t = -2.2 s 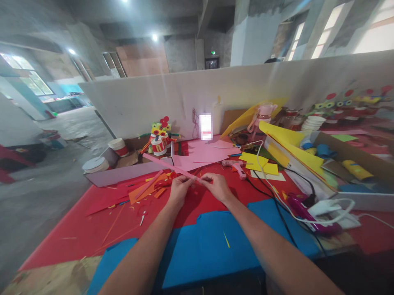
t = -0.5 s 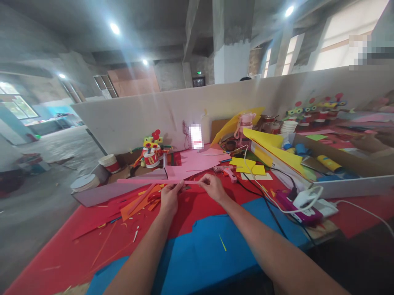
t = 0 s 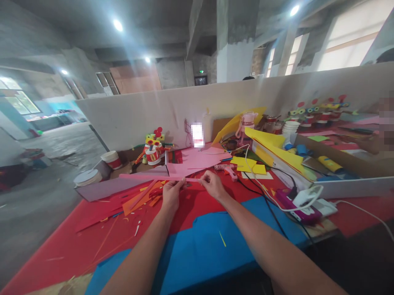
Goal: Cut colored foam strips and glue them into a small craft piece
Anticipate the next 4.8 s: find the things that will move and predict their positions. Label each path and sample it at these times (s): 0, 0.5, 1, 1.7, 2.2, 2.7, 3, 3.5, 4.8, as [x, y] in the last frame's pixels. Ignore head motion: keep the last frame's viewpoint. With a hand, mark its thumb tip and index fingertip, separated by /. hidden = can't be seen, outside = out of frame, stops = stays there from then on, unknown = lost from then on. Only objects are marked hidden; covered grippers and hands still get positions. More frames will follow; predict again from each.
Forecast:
pink foam strip: [163, 179] [167, 176] [166, 177] [161, 181] [161, 179] [170, 177] [172, 177] [186, 183] [200, 179]
left hand: [187, 178]/[186, 183] [191, 180]/[190, 185] [192, 180]/[191, 184] [190, 180]/[188, 184] [189, 180]/[188, 185] [192, 182]/[190, 187] [188, 180]/[186, 185] [191, 182]/[187, 188] [201, 190]/[199, 201]
right hand: [199, 181]/[203, 181] [193, 185]/[192, 182] [191, 182]/[191, 187] [194, 181]/[192, 185] [193, 183]/[195, 188] [195, 185]/[196, 189] [197, 186]/[197, 190] [193, 188]/[194, 191] [196, 177]/[193, 182]

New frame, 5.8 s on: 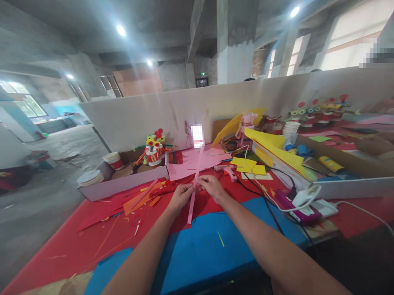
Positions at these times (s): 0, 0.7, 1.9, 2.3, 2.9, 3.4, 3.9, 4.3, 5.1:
pink foam strip: [196, 182] [194, 180] [185, 181] [184, 180] [186, 183] [190, 186] [193, 185] stops
left hand: [197, 185]/[196, 196] [196, 183]/[198, 191] [192, 182]/[190, 190] [191, 180]/[190, 188] [196, 185]/[193, 190] [194, 185]/[192, 190] [193, 184]/[190, 190] [194, 184]/[190, 191] [179, 177]/[178, 185]
right hand: [194, 179]/[194, 185] [195, 179]/[197, 178] [195, 188]/[193, 193] [193, 185]/[193, 187] [196, 183]/[194, 188] [195, 186]/[194, 192] [194, 186]/[195, 193] [195, 186]/[195, 192] [197, 187]/[199, 193]

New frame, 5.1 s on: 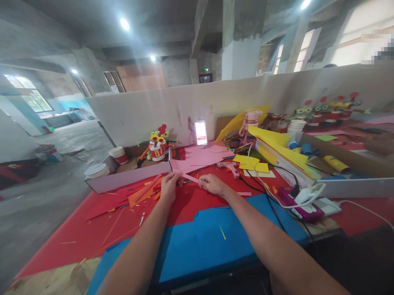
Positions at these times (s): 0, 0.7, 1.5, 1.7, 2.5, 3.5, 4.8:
pink foam strip: [197, 181] [193, 179] [187, 177] [183, 175] [167, 173] [196, 187] [203, 185]
left hand: [182, 171]/[181, 179] [187, 173]/[186, 178] [191, 176]/[189, 182] [188, 174]/[186, 181] [175, 170]/[174, 175] [190, 178]/[188, 187] [177, 171]/[177, 177]
right hand: [200, 182]/[202, 187] [196, 182]/[198, 188] [196, 181]/[198, 188] [198, 181]/[200, 188] [210, 171]/[211, 178] [192, 187]/[194, 195] [199, 175]/[198, 179]

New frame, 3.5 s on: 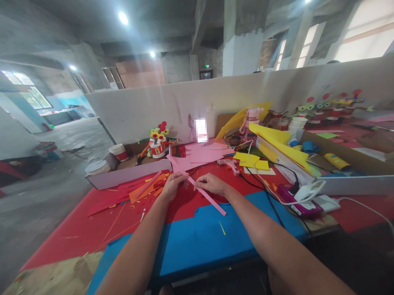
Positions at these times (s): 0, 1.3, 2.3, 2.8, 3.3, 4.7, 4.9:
pink foam strip: [196, 184] [204, 182] [208, 164] [214, 162] [215, 162] [212, 171] [212, 171]
left hand: [190, 175]/[188, 183] [177, 168]/[177, 174] [207, 171]/[207, 177] [209, 170]/[209, 177] [211, 172]/[211, 177] [213, 172]/[211, 180] [213, 173]/[210, 181]
right hand: [192, 184]/[194, 191] [199, 172]/[198, 176] [209, 163]/[208, 167] [217, 156]/[214, 158] [216, 155]/[213, 155] [218, 154]/[216, 159] [218, 154]/[216, 160]

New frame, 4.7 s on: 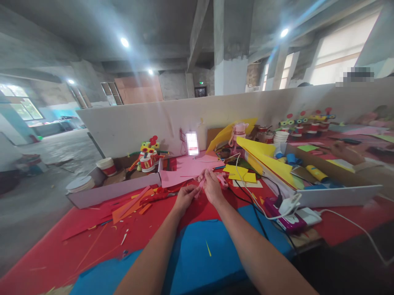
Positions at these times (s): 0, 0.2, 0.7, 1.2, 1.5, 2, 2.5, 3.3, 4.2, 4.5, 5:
pink foam strip: [200, 186] [200, 187] [200, 186] [200, 185] [197, 178] [191, 181] [184, 182] [180, 176] [194, 185] [195, 180] [196, 177]
left hand: [201, 188]/[199, 196] [201, 188]/[199, 197] [201, 188]/[198, 197] [201, 187]/[198, 196] [192, 182]/[191, 185] [193, 182]/[195, 183] [185, 179]/[189, 178] [190, 182]/[194, 182] [196, 187]/[198, 195] stops
right hand: [205, 169]/[203, 174] [205, 170]/[204, 175] [205, 170]/[204, 175] [205, 169]/[203, 174] [206, 169]/[203, 172] [195, 178]/[194, 180] [191, 184]/[190, 181] [189, 184]/[188, 189] [192, 181]/[186, 185] [194, 178]/[189, 182] [195, 177]/[189, 179]

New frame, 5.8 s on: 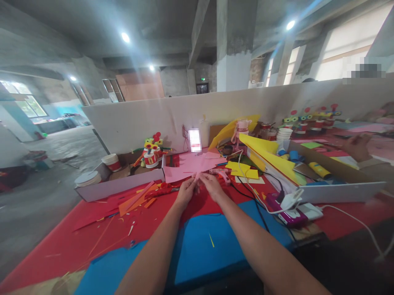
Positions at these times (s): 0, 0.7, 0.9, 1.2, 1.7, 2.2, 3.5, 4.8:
pink foam strip: [198, 176] [200, 178] [200, 177] [199, 177] [203, 170] stops

